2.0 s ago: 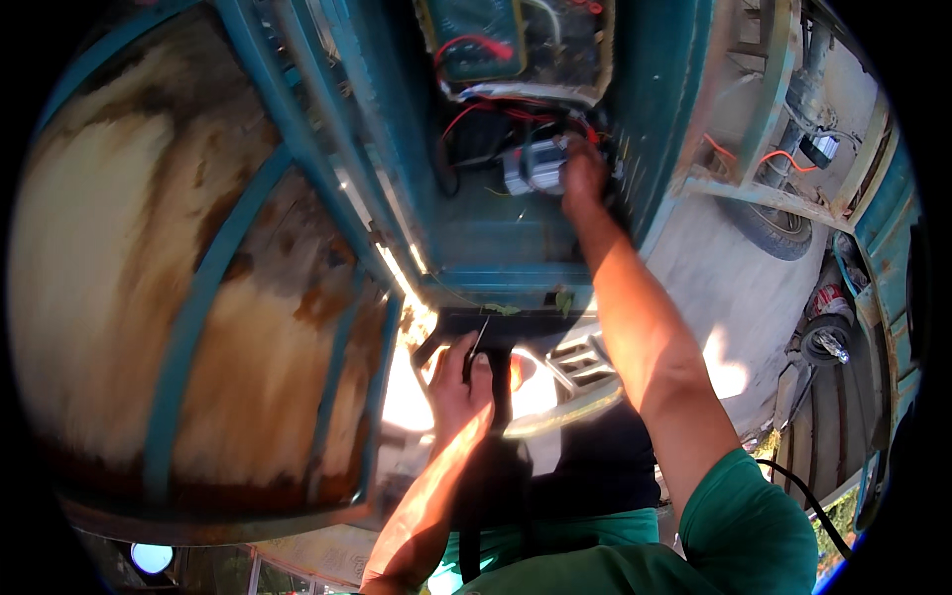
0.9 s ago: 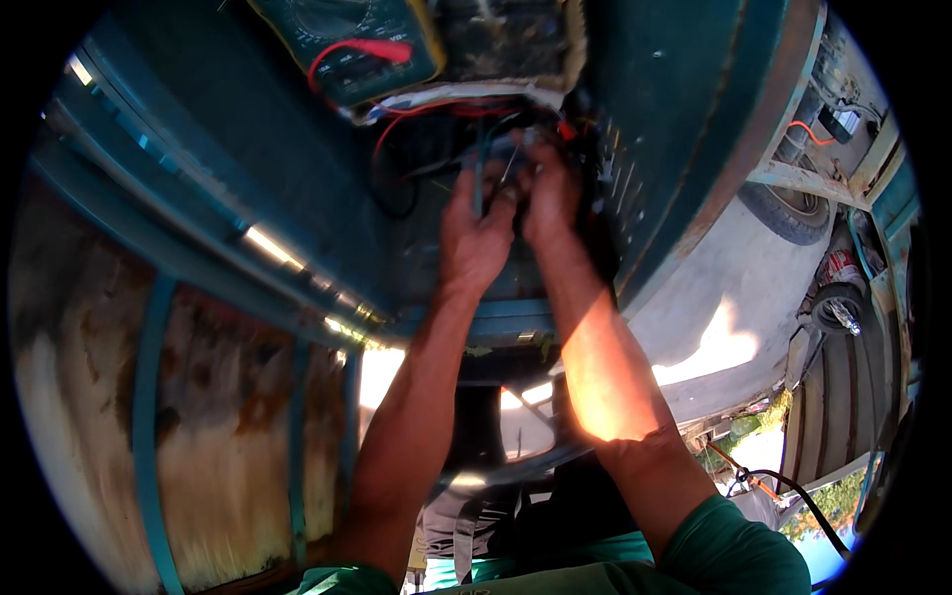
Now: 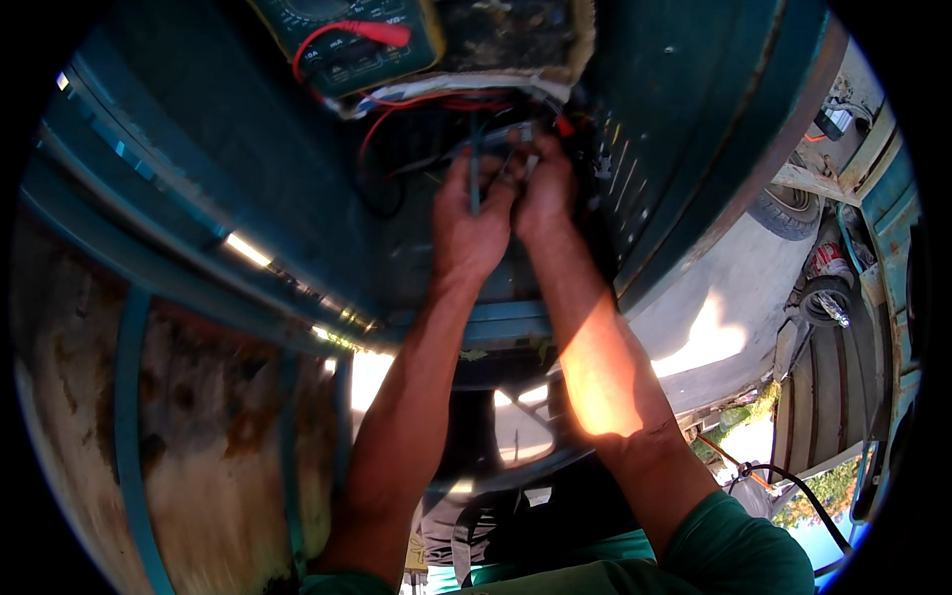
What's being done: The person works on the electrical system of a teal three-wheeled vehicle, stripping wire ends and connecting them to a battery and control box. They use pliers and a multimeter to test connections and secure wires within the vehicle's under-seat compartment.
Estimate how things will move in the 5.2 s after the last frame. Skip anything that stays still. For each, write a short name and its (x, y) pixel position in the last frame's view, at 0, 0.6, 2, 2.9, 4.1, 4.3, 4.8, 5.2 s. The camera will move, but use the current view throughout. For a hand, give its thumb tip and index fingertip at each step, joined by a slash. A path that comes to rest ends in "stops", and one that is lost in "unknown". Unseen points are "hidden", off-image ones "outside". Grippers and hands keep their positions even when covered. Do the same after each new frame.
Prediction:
silver control box: (498, 140) (499, 144) (490, 142) (492, 136) (486, 119) stops
thin black-handled screwdriver: (500, 173) (505, 173) hidden hidden (500, 165) (502, 165) (500, 165) (499, 153)
wire bundle with white connectors: (528, 153) (528, 153) (522, 132) (530, 128) (522, 151) stops
left hand: (505, 182)/(504, 168) (508, 181)/(511, 172) (493, 179)/(491, 173) (487, 193)/(486, 185) (496, 177)/(497, 162) (499, 180)/(501, 165) (503, 174)/(501, 158) (502, 167)/(505, 148)
right hand: (534, 131)/(519, 136) (535, 128)/(518, 135) (522, 138)/(513, 132) (511, 144)/(516, 128) (535, 138)/(522, 147) (547, 139)/(530, 138) (545, 140)/(535, 140) (540, 133)/(525, 125)

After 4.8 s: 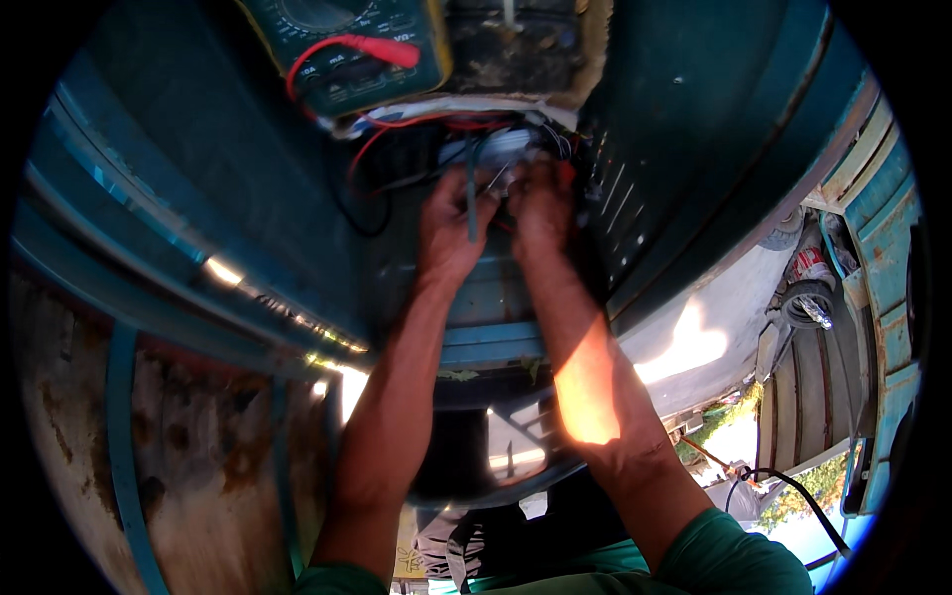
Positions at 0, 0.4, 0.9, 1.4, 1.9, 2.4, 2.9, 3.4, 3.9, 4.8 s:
thin black-handled screwdriver: (491, 184) (490, 172) (488, 166) (481, 161) (489, 167) (495, 146) (490, 147) (494, 145) hidden hidden
wire bundle with white connectors: (515, 171) (517, 169) (511, 157) (508, 155) (506, 157) (505, 153) (501, 155) (504, 154) (509, 146) hidden
left hand: (493, 193)/(491, 177) (493, 187)/(496, 167) (487, 176)/(493, 159) (473, 191)/(472, 173) (483, 179)/(484, 156) (504, 151)/(503, 147) (503, 153)/(498, 151) (500, 153)/(497, 145) (505, 149)/(485, 150) (509, 162)/(492, 149)
right hand: (535, 157)/(525, 157) (531, 150)/(515, 142) (533, 134)/(514, 136) (512, 136)/(503, 141) (520, 138)/(508, 130) (493, 136)/(486, 129) (525, 130)/(501, 118) (525, 130)/(507, 121) (528, 133)/(503, 125) (510, 140)/(481, 122)

